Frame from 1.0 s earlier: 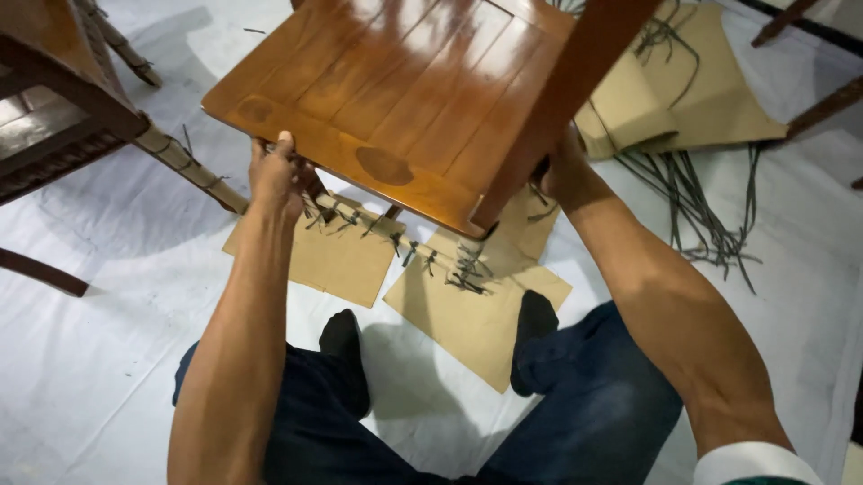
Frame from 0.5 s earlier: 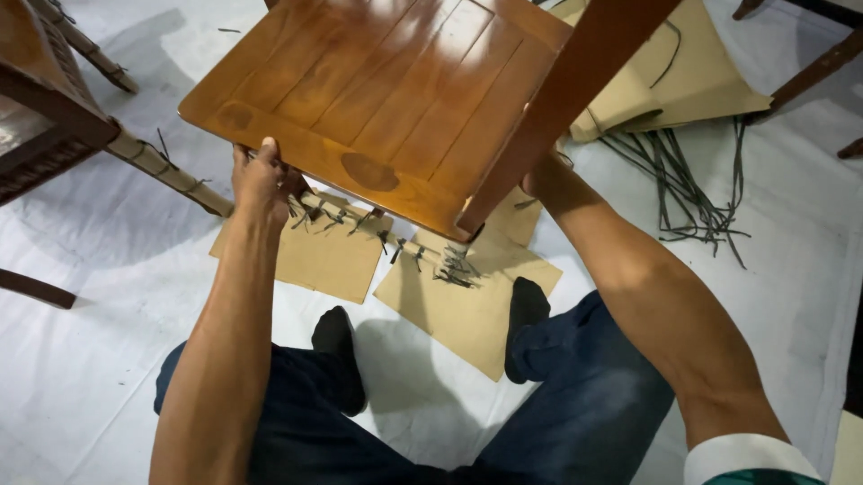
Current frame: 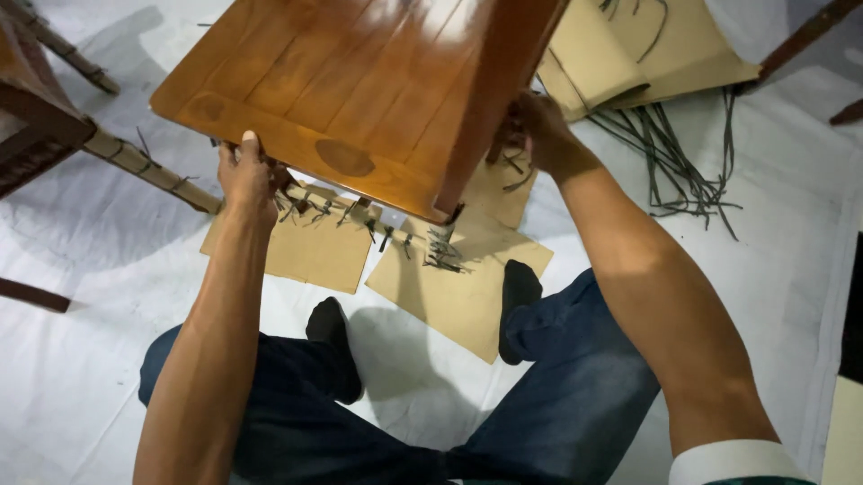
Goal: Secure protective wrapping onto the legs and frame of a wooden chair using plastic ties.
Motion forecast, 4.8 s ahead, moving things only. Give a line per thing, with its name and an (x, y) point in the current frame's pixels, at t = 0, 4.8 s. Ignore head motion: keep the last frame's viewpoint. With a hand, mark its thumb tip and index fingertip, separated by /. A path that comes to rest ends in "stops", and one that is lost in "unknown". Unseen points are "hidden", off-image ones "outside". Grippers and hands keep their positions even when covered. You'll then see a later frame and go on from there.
wooden chair: (361, 101) (333, 120)
right hand: (514, 98)/(504, 106) (553, 144)/(550, 142)

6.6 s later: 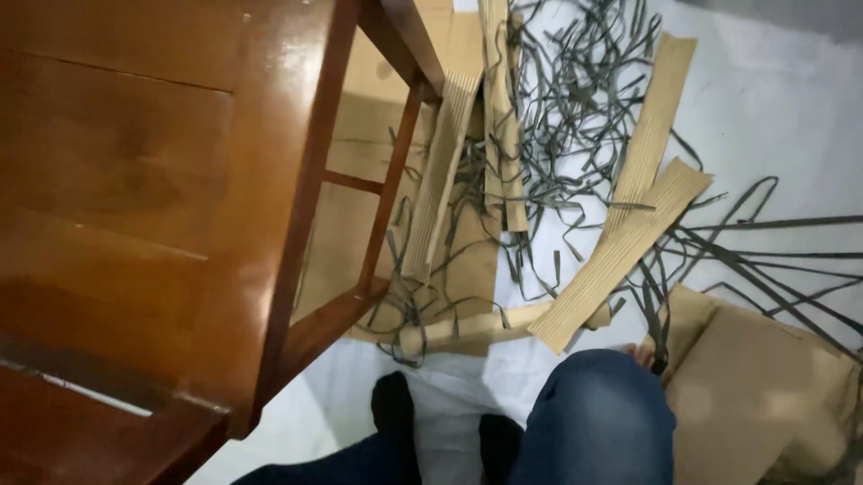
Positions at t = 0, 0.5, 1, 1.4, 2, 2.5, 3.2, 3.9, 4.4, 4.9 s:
corrugated cardboard strip: (620, 256) (620, 256) (620, 256) (620, 256) (635, 240) (308, 441) (293, 387) (298, 369) (307, 355) (332, 350)
right hand: (607, 298)/(625, 279) (668, 315)/(683, 288) (759, 332)/(751, 314) (676, 331)/(674, 310) (603, 293)/(607, 282) (309, 479)/(312, 454) (289, 391)/(311, 367) (296, 378)/(288, 349) (316, 362)/(303, 325) (503, 296)/(502, 281)

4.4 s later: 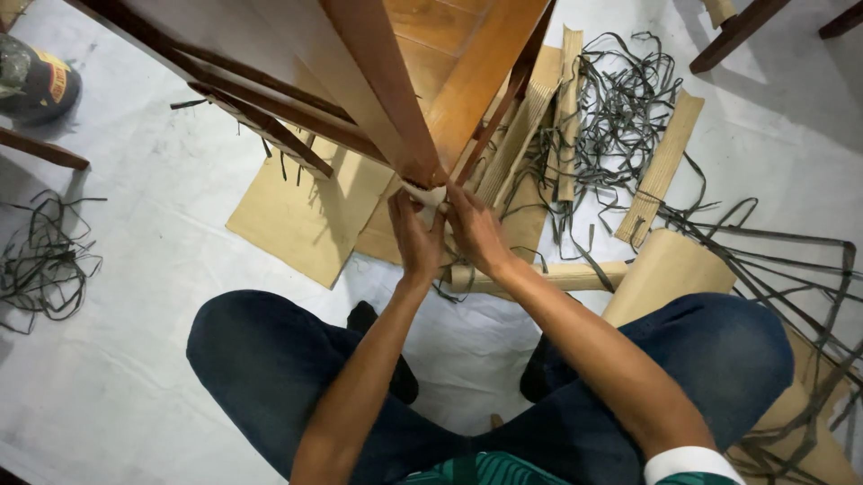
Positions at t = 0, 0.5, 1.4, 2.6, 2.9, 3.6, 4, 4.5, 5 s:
corrugated cardboard strip: (427, 207) (450, 210) (435, 203) (367, 221) (369, 223) (385, 219) stops
black plastic tie: hidden (516, 254) (525, 249) (426, 195) (402, 190) (398, 214) (418, 203) (419, 206) (423, 214)
left hand: (446, 205)/(419, 190) (443, 214)/(418, 190) (444, 210)/(418, 193) (430, 207)/(402, 182) (401, 182)/(399, 173) (399, 195)/(399, 196) (416, 209)/(413, 202) (423, 217)/(421, 211) (424, 230)/(434, 225)
right hand: (441, 207)/(442, 180) (522, 256)/(523, 246) (532, 253)/(531, 258) (418, 201)/(423, 201) (414, 200)/(424, 208) (421, 198)/(430, 191) (436, 201)/(441, 199) (437, 205)/(433, 206) (431, 206)/(431, 202)

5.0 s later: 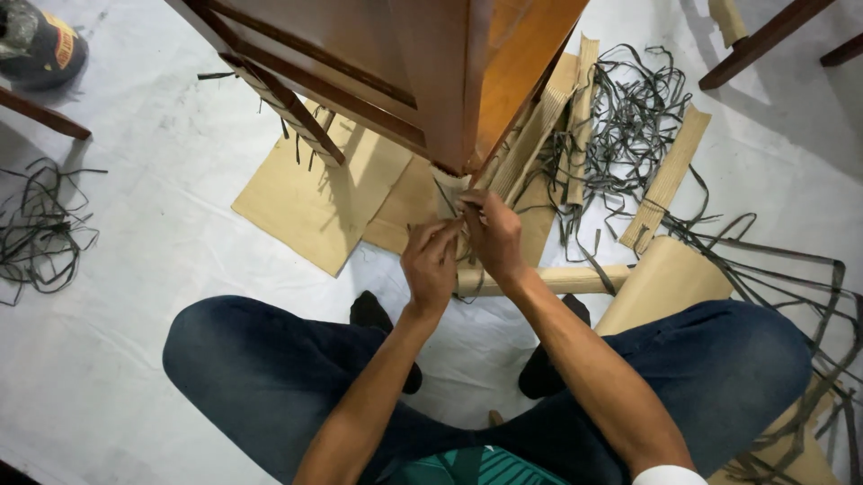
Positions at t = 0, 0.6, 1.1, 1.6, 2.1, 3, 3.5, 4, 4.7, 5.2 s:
black plastic tie: (452, 210) (445, 203) (449, 201) (451, 199) (449, 194) (448, 197) (444, 194) (450, 197) (456, 195) (458, 206)
left hand: (452, 226)/(463, 221) (458, 230)/(470, 226) (439, 204)/(455, 193) (443, 197)/(440, 209) (439, 194)/(439, 199) (412, 192)/(409, 196) (415, 193)/(413, 196) (426, 191)/(423, 194) (446, 201)/(445, 204) (453, 201)/(453, 203)
right hand: (459, 203)/(460, 198) (455, 203)/(451, 202) (456, 207)/(449, 204) (455, 202)/(449, 200) (458, 201)/(453, 201) (489, 204)/(477, 218) (454, 203)/(465, 195) (468, 190)/(467, 207) (475, 192)/(469, 204) (469, 207)/(467, 219)

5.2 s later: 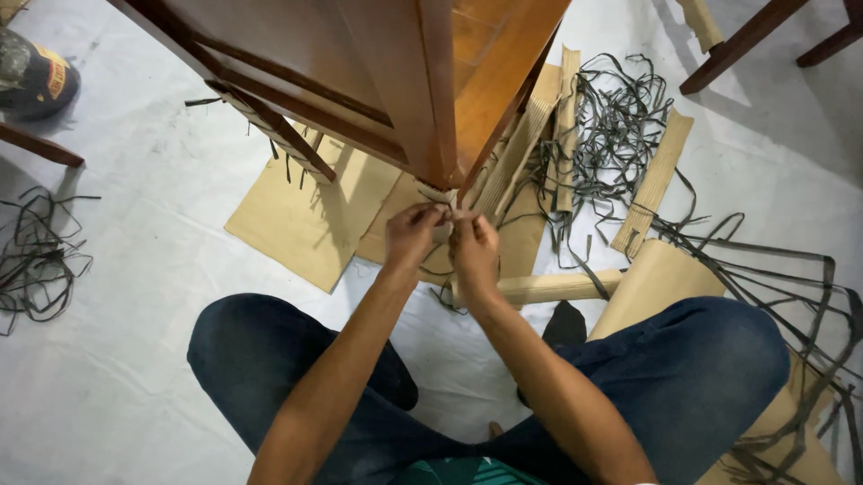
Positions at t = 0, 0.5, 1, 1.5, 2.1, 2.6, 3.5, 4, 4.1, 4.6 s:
left hand: (443, 208)/(443, 210) (442, 209)/(442, 210) (447, 213)/(443, 215) (444, 215)/(434, 210) (446, 213)/(442, 213) (439, 208)/(434, 207) (435, 205)/(432, 204) (423, 210)/(420, 202) (418, 213)/(415, 204) (413, 222)/(410, 211)
right hand: (458, 214)/(457, 225) (455, 219)/(448, 236) (457, 213)/(450, 223) (456, 209)/(453, 223) (460, 206)/(455, 219) (468, 206)/(459, 216) (469, 204)/(466, 214) (508, 239)/(506, 240) (494, 255)/(493, 259) (479, 270)/(480, 268)

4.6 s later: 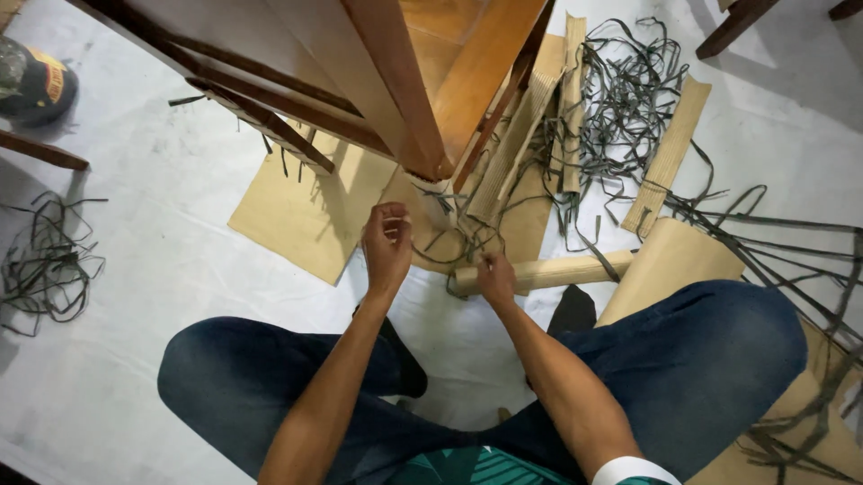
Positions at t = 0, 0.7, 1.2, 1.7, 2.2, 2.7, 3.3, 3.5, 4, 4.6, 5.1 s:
black plastic tie: (481, 245) (444, 191) (411, 208) (427, 227) (432, 238) (431, 246) (426, 246) (428, 240) (426, 230) (423, 232) (433, 230)
left hand: (406, 221)/(403, 209) (402, 201)/(398, 172) (407, 206)/(406, 209) (409, 223)/(410, 224) (424, 247)/(427, 243) (437, 260)/(438, 257) (439, 257)/(435, 264) (426, 247)/(425, 245) (413, 235)/(412, 232) (411, 228)/(415, 210) (433, 226)/(430, 231)
right hand: (481, 263)/(483, 260) (453, 180)/(448, 186) (465, 210)/(467, 204) (446, 230)/(446, 231) (436, 238)/(435, 240) (440, 233)/(440, 229) (428, 236)/(419, 229) (430, 235)/(420, 231) (432, 231)/(428, 231) (429, 234)/(425, 237) (440, 233)/(435, 236)

